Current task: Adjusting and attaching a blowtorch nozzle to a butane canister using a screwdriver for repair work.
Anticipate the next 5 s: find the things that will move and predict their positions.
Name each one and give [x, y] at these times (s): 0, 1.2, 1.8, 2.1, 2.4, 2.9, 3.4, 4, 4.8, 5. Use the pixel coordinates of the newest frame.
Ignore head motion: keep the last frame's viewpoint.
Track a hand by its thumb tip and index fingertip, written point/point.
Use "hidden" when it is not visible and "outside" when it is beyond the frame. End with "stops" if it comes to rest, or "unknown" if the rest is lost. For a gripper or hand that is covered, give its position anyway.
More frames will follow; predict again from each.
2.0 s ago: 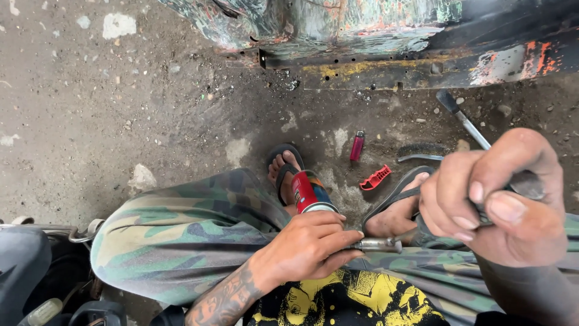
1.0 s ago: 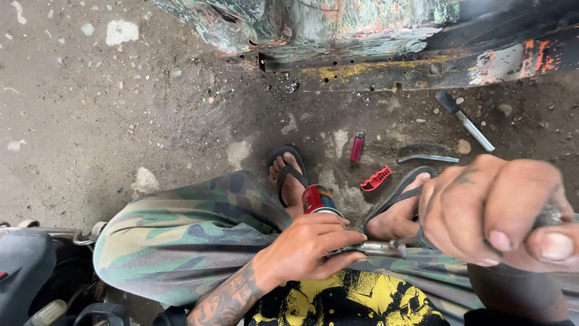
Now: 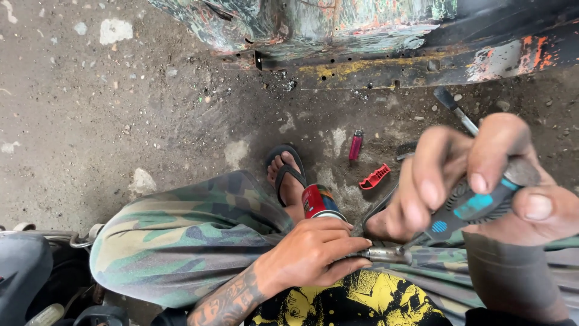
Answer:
butane canister with blowtorch head: [323, 207] [322, 230] [294, 215] [300, 216] [324, 221] [346, 211] [372, 213] [349, 218] [358, 249] [359, 250]
black and teal screwdriver: [463, 208] [502, 170] [350, 179] hidden hidden hidden hidden hidden hidden hidden
left hand: [368, 264]/[368, 243] [357, 242]/[359, 226] [318, 217]/[314, 191] [315, 212]/[313, 195] [320, 203]/[309, 191] [358, 209]/[344, 183] [400, 255]/[376, 173] [375, 250]/[341, 183] [366, 270]/[349, 204] [365, 268]/[349, 204]
right hand: [518, 202]/[483, 190] [556, 157]/[537, 138] [348, 186]/[350, 175] [338, 210]/[339, 192] [344, 188]/[345, 171] [323, 229]/[336, 175] [365, 230]/[356, 174] [345, 239]/[373, 194] [418, 255]/[418, 218] [422, 253]/[420, 218]

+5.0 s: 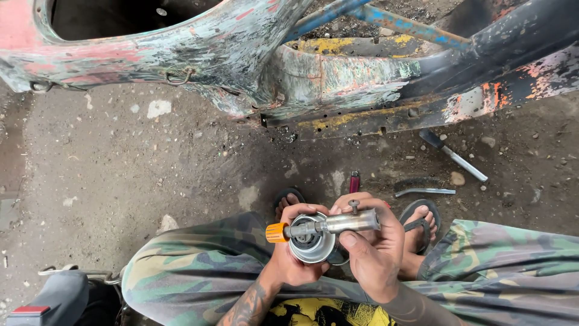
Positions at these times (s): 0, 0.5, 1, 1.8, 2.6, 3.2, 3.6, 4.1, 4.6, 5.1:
butane canister with blowtorch head: [314, 242] [311, 249] [305, 255] [301, 264] [301, 252] [301, 247] [298, 244] [299, 243] [300, 247] [297, 249]
left hand: [326, 262]/[312, 213] [322, 271]/[318, 215] [306, 275]/[317, 215] [293, 280]/[318, 225] [303, 272]/[315, 216] [311, 271]/[310, 218] [310, 268]/[304, 217] [311, 264]/[302, 215] [317, 277]/[303, 219] [314, 275]/[299, 221]
right hand: [347, 233]/[350, 211] [327, 239]/[332, 217] [312, 236]/[315, 215] [311, 244]/[324, 224] [309, 239]/[322, 217] [328, 247]/[342, 223] [340, 245]/[355, 222] [351, 235]/[359, 209] [350, 233]/[356, 210] [348, 231]/[353, 206]

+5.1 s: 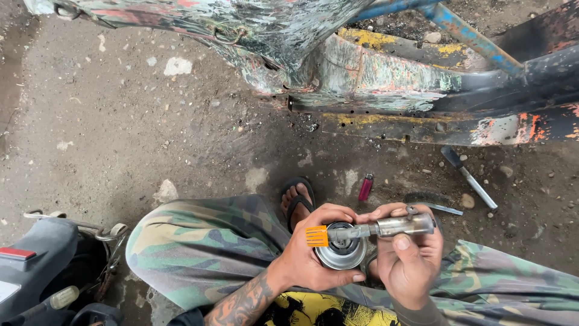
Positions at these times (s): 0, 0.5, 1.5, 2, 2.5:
butane canister with blowtorch head: [340, 247] [342, 251] [354, 249] [362, 249] [364, 236]
left hand: [360, 279]/[349, 219] [360, 275]/[356, 222] [365, 262]/[356, 231] [372, 260]/[362, 230] [377, 256]/[360, 226]
right hand: [399, 240]/[405, 214] [395, 238]/[395, 215] [405, 248]/[401, 222] [411, 249]/[403, 225] [413, 241]/[405, 219]

